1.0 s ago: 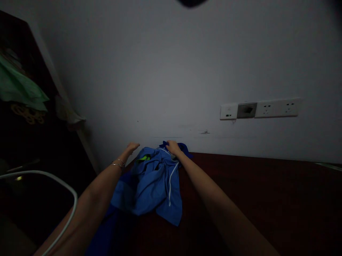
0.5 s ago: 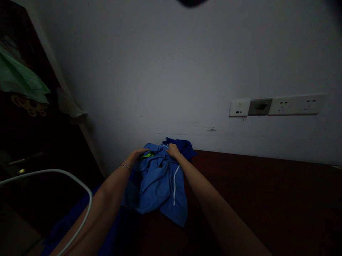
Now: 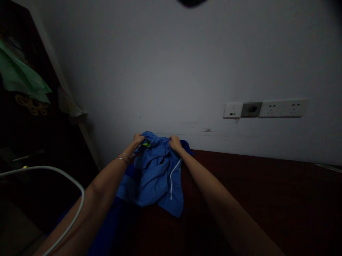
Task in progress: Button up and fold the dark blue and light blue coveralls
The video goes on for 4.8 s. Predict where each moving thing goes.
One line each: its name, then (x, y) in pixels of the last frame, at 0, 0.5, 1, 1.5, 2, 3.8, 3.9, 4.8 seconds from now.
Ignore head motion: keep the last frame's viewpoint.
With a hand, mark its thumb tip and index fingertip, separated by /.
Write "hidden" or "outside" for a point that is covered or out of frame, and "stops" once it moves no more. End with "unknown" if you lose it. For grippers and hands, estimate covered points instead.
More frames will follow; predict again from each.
light blue short-sleeved coverall: (158, 172) (173, 150) (196, 153) (197, 146) (211, 153) (208, 144) (211, 144) (197, 160)
left hand: (147, 139)/(148, 139) (157, 111)/(157, 110) (170, 95)/(173, 92) (181, 82)/(186, 75) (192, 99)/(192, 97) unknown
right hand: (171, 142)/(169, 141) (193, 112)/(190, 110) (222, 113)/(216, 110) (222, 103)/(221, 85) (219, 76)/(219, 78) (242, 59)/(255, 60) (237, 72)/(247, 68) (212, 127)/(216, 121)

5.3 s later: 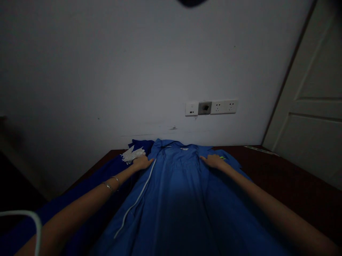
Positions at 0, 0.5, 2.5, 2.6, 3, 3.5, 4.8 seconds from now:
light blue short-sleeved coverall: (179, 196) (181, 200) (187, 205) (190, 209) (190, 198) (200, 216) (184, 196)
left hand: (154, 158)/(146, 159) (146, 174)/(139, 172) unknown
right hand: (200, 157)/(209, 160) (199, 155)/(206, 152) (184, 159)/(181, 154) (169, 192)/(166, 183) (173, 232)/(168, 221) outside (182, 157)/(188, 147)

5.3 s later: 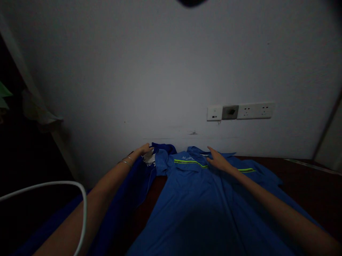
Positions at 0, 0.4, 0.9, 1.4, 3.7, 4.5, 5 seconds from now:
dark blue coverall with reflective stripes: (120, 203) (107, 207) (92, 211) (100, 219) hidden (220, 137) (217, 191)
right hand: (207, 158)/(208, 147) (201, 170)/(195, 162) (191, 185)/(182, 181) (193, 183)/(183, 178) unknown

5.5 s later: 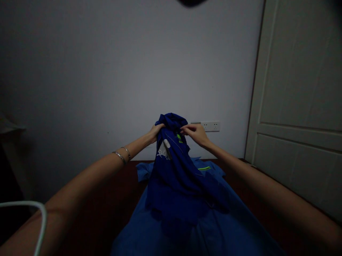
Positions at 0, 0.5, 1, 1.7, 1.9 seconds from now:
dark blue coverall with reflective stripes: (179, 174) (177, 176) (184, 169) (183, 175) (181, 178)
left hand: (167, 127)/(167, 126) (166, 129)/(168, 125) (151, 120)/(152, 120) (137, 146)/(139, 144) (163, 140)/(168, 132)
right hand: (184, 128)/(180, 129) (178, 131)/(181, 131) (201, 115)/(204, 117) (202, 122)/(203, 122) (189, 120)/(189, 119)

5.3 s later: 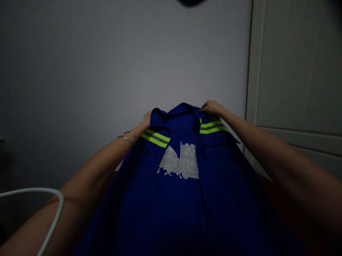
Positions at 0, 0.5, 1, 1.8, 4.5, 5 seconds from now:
dark blue coverall with reflective stripes: (179, 188) (175, 178) (172, 180) (167, 197) (175, 190) (172, 196)
left hand: (164, 120)/(161, 116) (158, 126)/(157, 127) (160, 141)/(159, 140) (128, 211)/(133, 188) (114, 164)/(114, 164) unknown
right hand: (200, 112)/(202, 110) (186, 119)/(188, 118) (181, 147)/(182, 142) (179, 169)/(181, 164) unknown

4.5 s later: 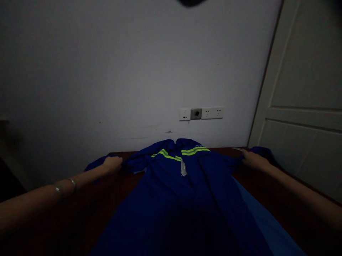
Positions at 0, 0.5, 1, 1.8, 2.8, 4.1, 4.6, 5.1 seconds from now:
dark blue coverall with reflective stripes: (184, 196) (184, 203) (184, 194) (183, 186) (183, 187) (184, 191) stops

